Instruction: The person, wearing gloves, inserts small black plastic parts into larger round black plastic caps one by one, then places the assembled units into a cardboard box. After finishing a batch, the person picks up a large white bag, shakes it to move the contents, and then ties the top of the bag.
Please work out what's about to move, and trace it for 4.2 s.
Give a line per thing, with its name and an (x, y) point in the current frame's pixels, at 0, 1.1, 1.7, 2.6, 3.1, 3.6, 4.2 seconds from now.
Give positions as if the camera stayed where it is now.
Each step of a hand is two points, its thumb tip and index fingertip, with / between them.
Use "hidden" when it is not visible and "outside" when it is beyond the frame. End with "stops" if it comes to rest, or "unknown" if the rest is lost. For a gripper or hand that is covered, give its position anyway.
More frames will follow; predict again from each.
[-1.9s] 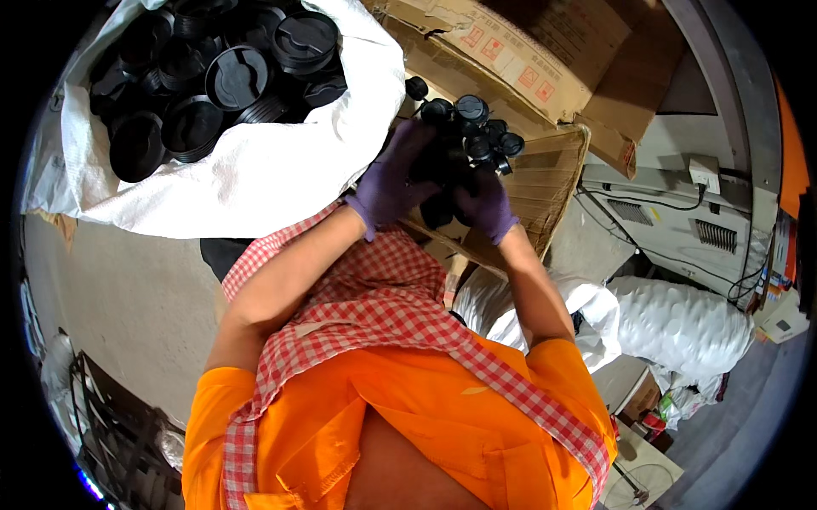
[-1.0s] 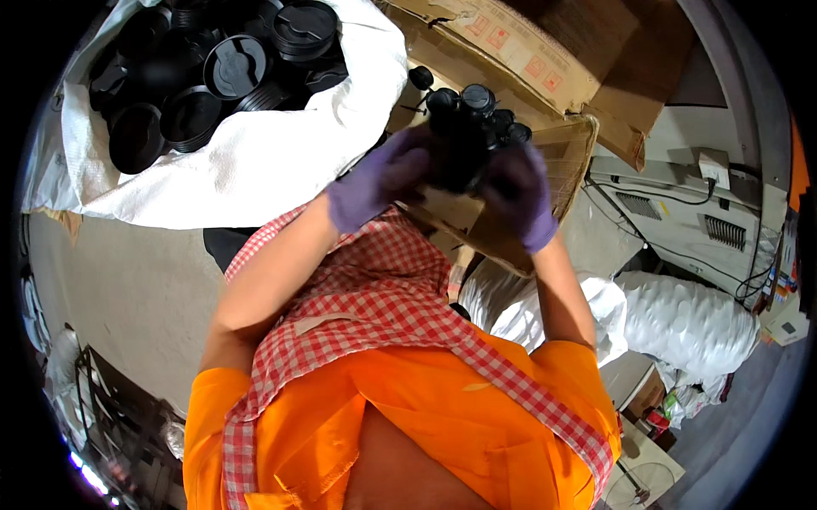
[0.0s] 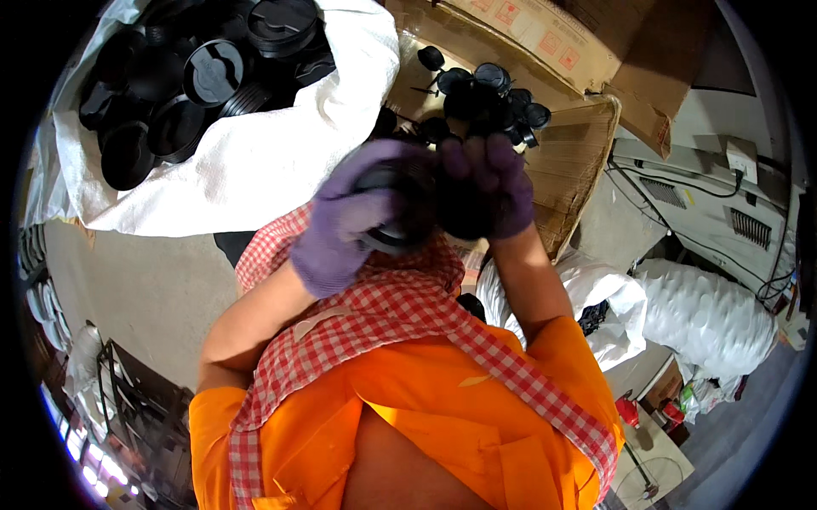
round black plastic cap: (398, 207) (112, 117) (122, 104) (122, 104) (122, 104) hidden hidden
round black plastic cap: hidden hidden (415, 244) (405, 221) (214, 159) (164, 120) (179, 122)
left hand: (398, 208)/(417, 149) (118, 104)/(94, 82) (416, 231)/(421, 197) (401, 227)/(414, 179) (216, 171)/(184, 118) (176, 124)/(131, 82) (424, 183)/(420, 155)
right hand: (521, 162)/(492, 170) (443, 155)/(447, 155) (478, 227)/(468, 201) (465, 187)/(459, 191) (435, 134)/(432, 125) (393, 149)/(397, 149) (482, 210)/(467, 192)

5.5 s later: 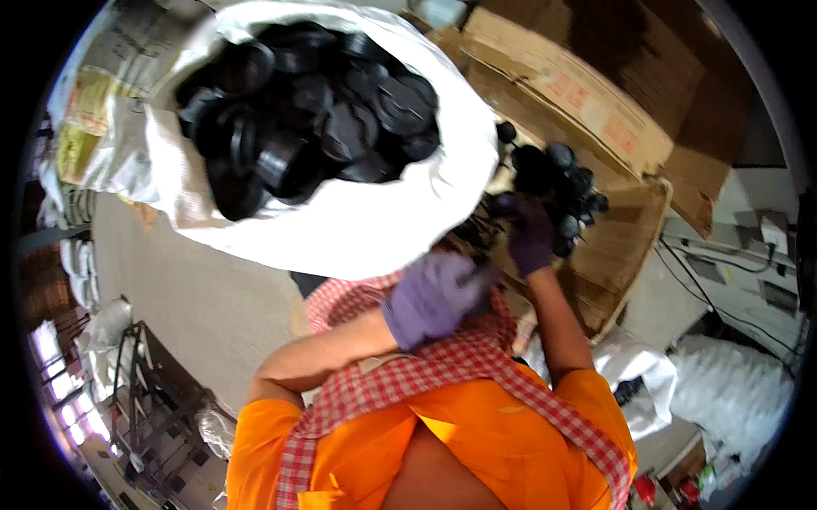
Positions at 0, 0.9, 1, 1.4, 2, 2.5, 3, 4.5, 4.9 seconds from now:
large white woven bag of caps: (319, 140) (285, 100) (292, 112) (317, 125) (321, 118) stops
round black plastic cap: hidden hidden hidden hidden (481, 217) (502, 238) (445, 265) (290, 63) (289, 91)
left hand: (468, 286)/(486, 268) (290, 72)/(291, 41) (287, 99)/(288, 63) (311, 100)/(313, 63) (321, 101)/(322, 61) (333, 125)/(333, 86) (449, 282)/(464, 259) (280, 69)/(291, 26) (301, 114)/(314, 79)
right hand: (507, 222)/(502, 204) (387, 115)/(369, 86) (425, 132)/(413, 123) (500, 209)/(505, 202) (502, 193)/(504, 189) (547, 220)/(545, 210) (481, 252)/(516, 194) (648, 368)/(647, 371) (650, 357)/(652, 368)

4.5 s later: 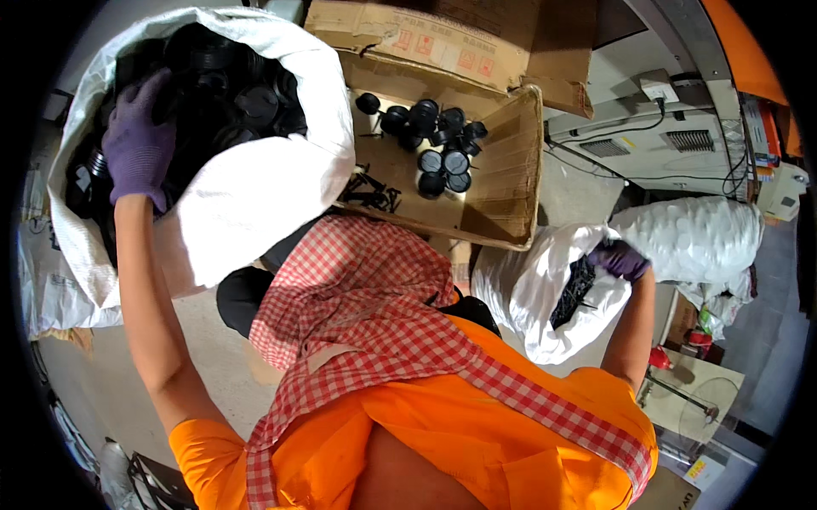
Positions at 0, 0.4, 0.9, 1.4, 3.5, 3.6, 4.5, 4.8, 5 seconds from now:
round black plastic cap: (163, 99) (168, 127) (196, 131) (196, 133) hidden hidden hidden hidden hidden
round black plastic cap: hidden hidden hidden hidden (379, 220) (369, 215) (217, 180) stops
round black plastic cap: hidden hidden hidden hidden hidden hidden hidden (356, 197) (346, 233)
left hand: (155, 109)/(159, 63) (183, 146)/(187, 106) (206, 159)/(213, 126) (208, 159)/(216, 129) (361, 212)/(361, 168) (370, 212)/(363, 169) (385, 251)/(362, 202) (368, 194)/(369, 192) (356, 220)/(366, 213)
right hand: (591, 245)/(592, 248) (588, 236)/(595, 245) (451, 134)/(461, 122) (419, 135)/(427, 127) (414, 151)/(403, 168) (388, 151)/(379, 154) (384, 158)/(383, 158) (427, 187)/(418, 162) (404, 220)/(392, 169)

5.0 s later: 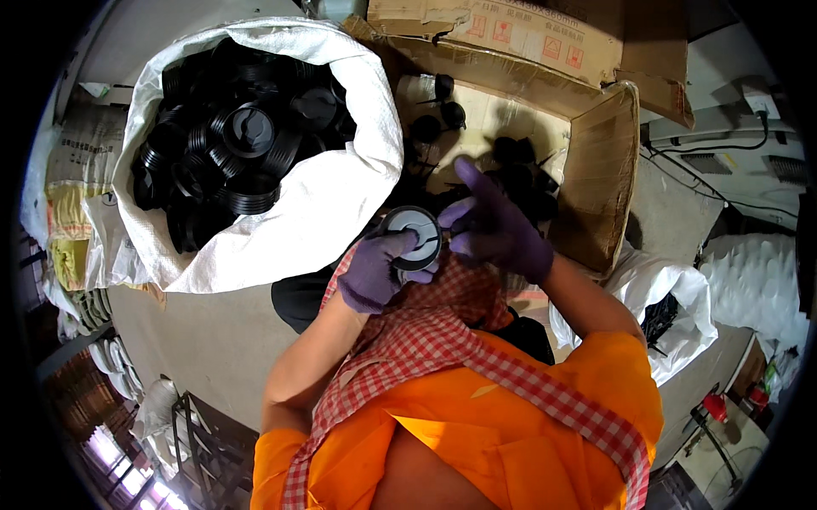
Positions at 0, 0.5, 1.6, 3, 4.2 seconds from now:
round black plastic cap: (411, 237) (351, 251) (235, 178) (235, 178) hidden
round black plastic cap: hidden hidden hidden (419, 266) (202, 167)
left hand: (412, 231)/(426, 223) (339, 254)/(369, 240) (237, 214)/(196, 177) (413, 265)/(419, 235) (198, 164)/(189, 129)
right hand: (460, 240)/(453, 178) (442, 241)/(447, 257) (466, 194)/(470, 194) (434, 245)/(428, 229) (410, 160)/(414, 151)

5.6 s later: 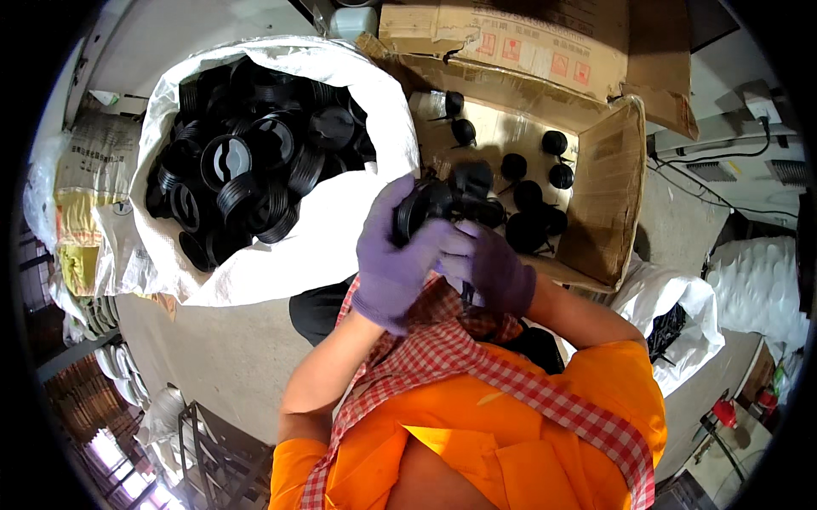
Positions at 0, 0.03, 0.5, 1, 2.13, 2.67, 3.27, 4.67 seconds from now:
round black plastic cap: (419, 214) (417, 212) (420, 255) (363, 302) (210, 178) (214, 169) (225, 161) (225, 161)
round black plastic cap: (463, 131) (463, 131) (463, 131) (463, 131) (466, 135) (465, 158) (405, 228) (153, 200)
round black plastic cap: (452, 103) (452, 103) (452, 103) (452, 103) (452, 103) (453, 144) (443, 141) hidden
left hand: (434, 229)/(415, 185) (421, 225)/(405, 186) (410, 259)/(408, 221) (390, 307)/(385, 270) (202, 183)/(179, 160) (219, 181)/(176, 158) (404, 237)/(406, 202) (167, 200)/(149, 187)
right hand: (446, 276)/(428, 260) (454, 275)/(436, 260) (459, 268)/(448, 239) (463, 315)/(450, 312) (462, 138)/(482, 134) (477, 160)/(475, 159) (478, 239)/(465, 219) (510, 202)/(515, 197)

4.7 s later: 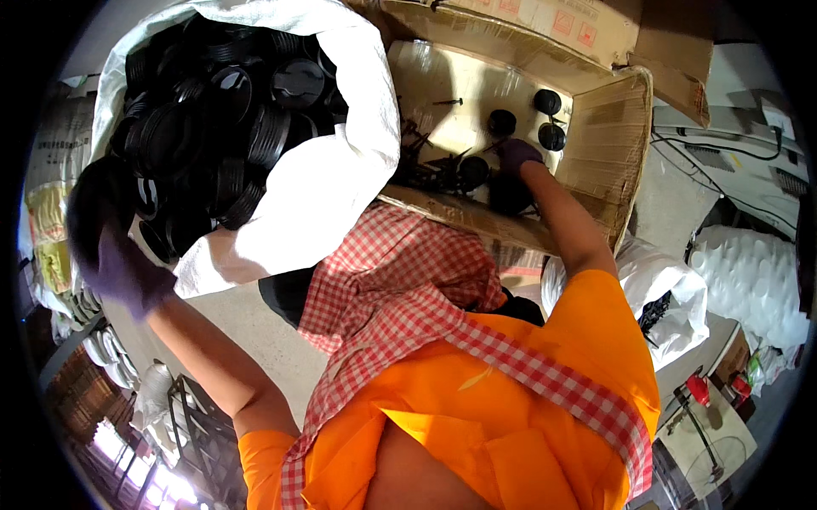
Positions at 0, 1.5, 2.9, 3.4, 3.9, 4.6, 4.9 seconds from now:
large white woven bag of caps: (243, 140) (243, 140) (224, 134) (208, 124) (197, 113) (235, 130) (235, 130)
round black plastic cap: (508, 191) (406, 251) (236, 155) hidden hidden hidden hidden
bunch of thin black plastic stems: hidden (459, 237) (386, 114) (352, 43) (299, 13) (670, 311) hidden
left hand: (114, 197)/(96, 185) (392, 236)/(406, 211) (227, 159)/(212, 110) (222, 116)/(219, 76) (194, 114)/(188, 74) (207, 112)/(197, 70) (207, 111)/(198, 69)
right hand: (495, 159)/(500, 153) (445, 249)/(426, 219) (354, 130)/(350, 124) (320, 69)/(286, 32) (264, 43)/(242, 14) (663, 310)/(673, 313) (659, 334)/(688, 291)

